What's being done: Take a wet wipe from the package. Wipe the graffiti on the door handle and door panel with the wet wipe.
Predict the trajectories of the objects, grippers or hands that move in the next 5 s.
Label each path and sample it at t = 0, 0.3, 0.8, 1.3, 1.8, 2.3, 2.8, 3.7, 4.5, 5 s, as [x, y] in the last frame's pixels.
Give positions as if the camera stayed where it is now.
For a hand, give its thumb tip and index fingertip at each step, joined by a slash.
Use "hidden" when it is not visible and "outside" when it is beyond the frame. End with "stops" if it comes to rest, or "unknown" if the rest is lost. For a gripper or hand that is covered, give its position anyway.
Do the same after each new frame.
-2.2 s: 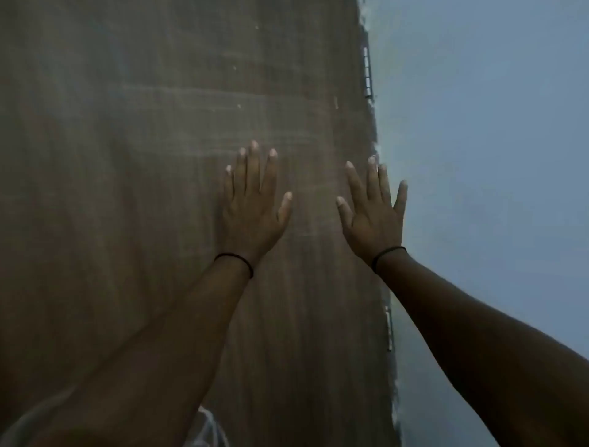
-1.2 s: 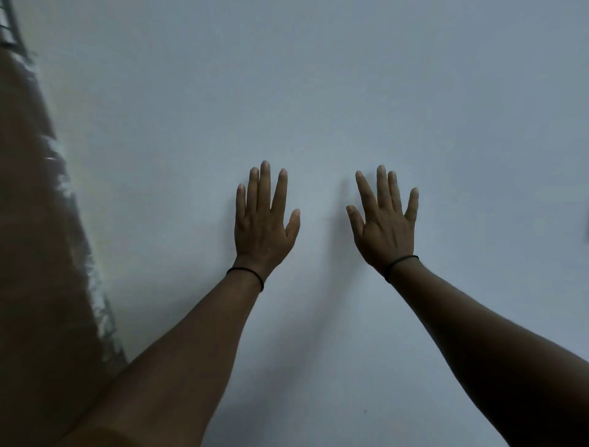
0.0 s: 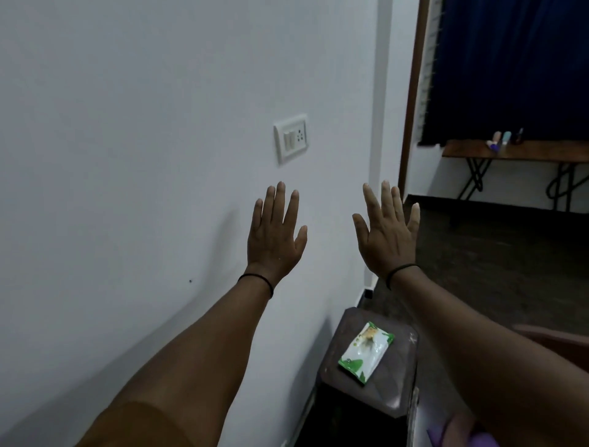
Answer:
white wet wipe: hidden hidden hidden hidden hidden [367, 345] [367, 336] [346, 270] [287, 250] [65, 291]
left hand: [300, 226]/[291, 194] [319, 264]/[312, 234] [346, 315]/[344, 292] [350, 367]/[352, 344] [354, 369]/[353, 346] [353, 368]/[351, 347] [356, 342]/[355, 331] [340, 275]/[339, 282] [266, 259]/[269, 254] [43, 304]/[49, 293]
right hand: [359, 215]/[368, 186] [367, 256]/[376, 231] [378, 306]/[388, 293] [379, 351]/[381, 354] [365, 348]/[367, 351] [368, 344]/[371, 348] [375, 338]/[371, 336] [357, 263]/[351, 266] [301, 253]/[294, 251] [75, 289]/[58, 278]

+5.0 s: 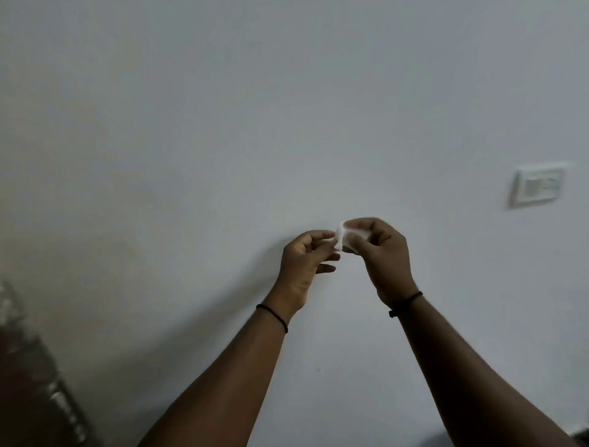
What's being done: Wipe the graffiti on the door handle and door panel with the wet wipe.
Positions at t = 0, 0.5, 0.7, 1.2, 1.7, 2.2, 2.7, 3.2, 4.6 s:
white wet wipe: [344, 237] [160, 266] [98, 304] outside hidden hidden hidden hidden hidden
left hand: [333, 239]/[334, 235] [150, 264]/[149, 248] [81, 304]/[74, 282] outside unknown
right hand: [349, 237]/[347, 228] [170, 262]/[155, 252] [122, 284]/[105, 284] outside unknown

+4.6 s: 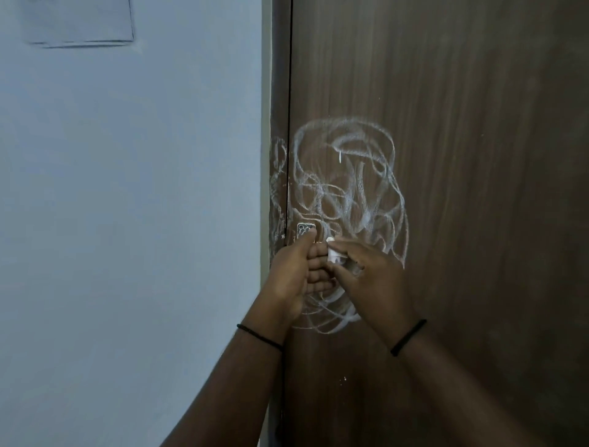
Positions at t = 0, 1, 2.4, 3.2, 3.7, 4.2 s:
white wet wipe: [335, 252] [302, 222] [317, 240] [317, 237] [316, 235] [307, 224]
left hand: [313, 232]/[337, 252] [297, 256]/[308, 244] [306, 262]/[312, 242] stops
right hand: [332, 263]/[329, 240] [307, 225]/[305, 227] [319, 237]/[317, 243] [315, 226]/[316, 233] [316, 224]/[317, 232] [320, 227]/[309, 225]

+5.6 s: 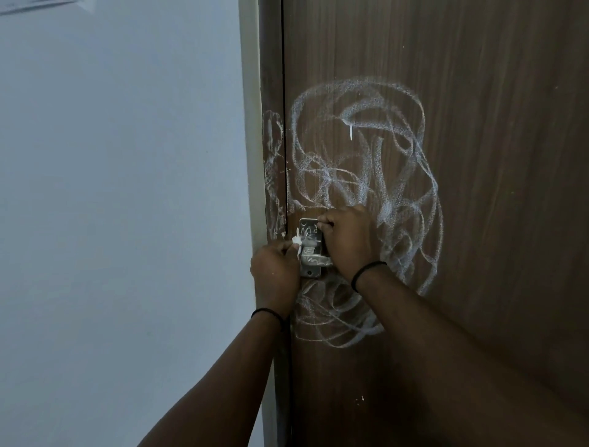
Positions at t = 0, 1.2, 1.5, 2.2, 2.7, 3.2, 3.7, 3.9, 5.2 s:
white wet wipe: [297, 241] [297, 235] [297, 253] [302, 276] [322, 278] [322, 276] [323, 274] [323, 274] [320, 266]
left hand: [294, 245]/[299, 249] [291, 242]/[295, 257] [291, 258]/[296, 267] [301, 280]/[303, 279] [316, 281]/[322, 281] [321, 285]/[326, 281] [323, 283]/[329, 282] [321, 282]/[329, 287] [289, 263]/[304, 271]
right hand: [325, 223]/[320, 230] [327, 220]/[318, 225] [329, 223]/[319, 227] [327, 222]/[319, 226] [328, 222]/[320, 226] [332, 221]/[321, 225] [351, 273]/[346, 273] [331, 278]/[329, 275] [325, 266]/[325, 285]

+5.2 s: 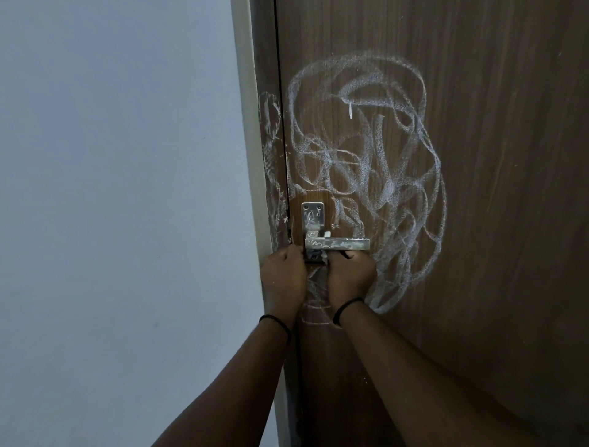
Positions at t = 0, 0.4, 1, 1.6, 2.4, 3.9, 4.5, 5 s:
white wet wipe: [325, 249] [318, 265] [305, 261] [301, 232] [302, 198] [307, 199] [306, 207] [309, 234]
left hand: [294, 247]/[310, 254] [296, 254]/[307, 266] [307, 270]/[313, 273] [296, 242]/[303, 239] [297, 204]/[301, 210] [284, 227]/[293, 210] [291, 227]/[300, 211] [290, 229]/[292, 216]
right hand: [329, 249]/[331, 268] [323, 264]/[324, 267] [329, 271]/[320, 279] [348, 236]/[348, 234] [322, 221]/[323, 200] [319, 210]/[318, 215] [319, 216]/[313, 218] [320, 228]/[305, 229]

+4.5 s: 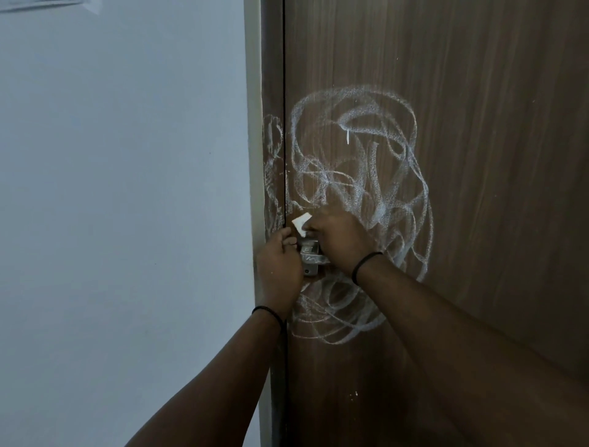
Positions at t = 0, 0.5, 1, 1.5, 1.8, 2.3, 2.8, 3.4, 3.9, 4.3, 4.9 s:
white wet wipe: [302, 223] [303, 249] [304, 252] [327, 255] [329, 256] [344, 253] [350, 251] [355, 261] [307, 267] [299, 265] [316, 269]
left hand: [286, 242]/[296, 227] [286, 243]/[288, 231] [287, 250]/[297, 242] [301, 239]/[306, 253] [309, 245]/[313, 250] [310, 248]/[309, 251] [313, 249]/[310, 249] [310, 247]/[309, 249] [308, 248]/[306, 251] [292, 249]/[301, 247] [310, 274]/[314, 274]
right hand: [314, 232]/[308, 234] [314, 244]/[299, 244] [314, 249]/[315, 255] [333, 255]/[327, 251] [338, 256]/[333, 251] [350, 255]/[346, 249] [356, 258]/[355, 252] [362, 263]/[363, 260] [308, 268]/[309, 265] [299, 268]/[296, 260] [315, 272]/[318, 269]

